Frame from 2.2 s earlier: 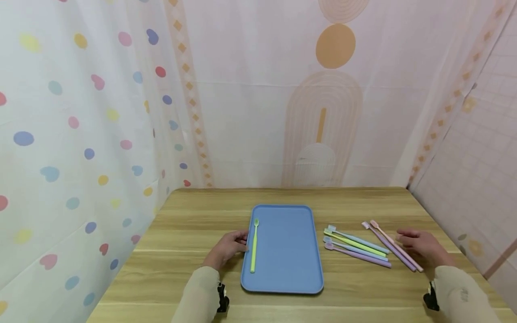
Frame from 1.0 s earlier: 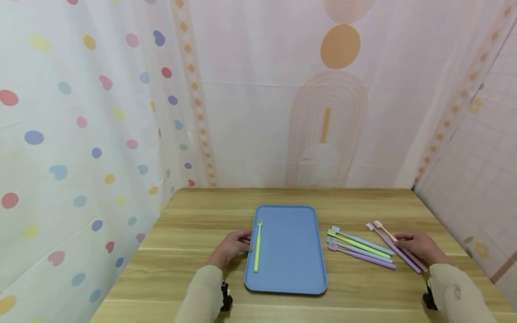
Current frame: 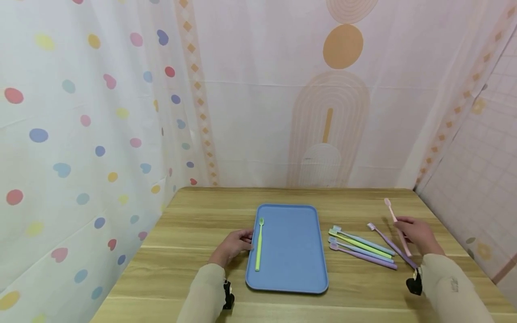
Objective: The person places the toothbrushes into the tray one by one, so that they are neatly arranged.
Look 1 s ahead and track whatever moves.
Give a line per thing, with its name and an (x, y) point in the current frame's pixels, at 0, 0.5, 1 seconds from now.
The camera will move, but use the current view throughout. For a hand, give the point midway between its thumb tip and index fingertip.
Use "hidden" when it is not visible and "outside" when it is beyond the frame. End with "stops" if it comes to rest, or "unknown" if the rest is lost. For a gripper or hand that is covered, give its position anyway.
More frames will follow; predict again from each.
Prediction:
pink toothbrush: (397, 227) (376, 219) (351, 216)
right hand: (381, 220) (362, 214) (337, 212)

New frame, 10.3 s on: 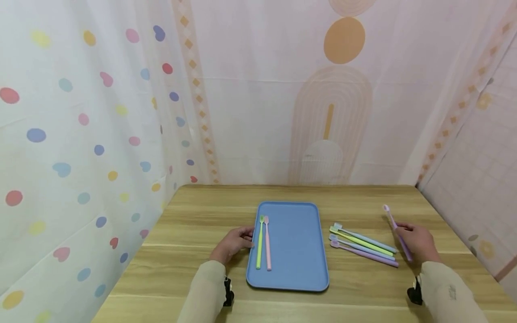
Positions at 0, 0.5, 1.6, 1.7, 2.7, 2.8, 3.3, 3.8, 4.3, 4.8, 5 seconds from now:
purple toothbrush: (398, 233) (383, 221) (326, 219) (324, 221) (293, 235) (290, 236) (282, 242) (279, 243) (275, 242) stops
right hand: (382, 224) (369, 212) (314, 213) (312, 214) (281, 229) (278, 230) (271, 234) (268, 237) (266, 235) (268, 231) (271, 228)

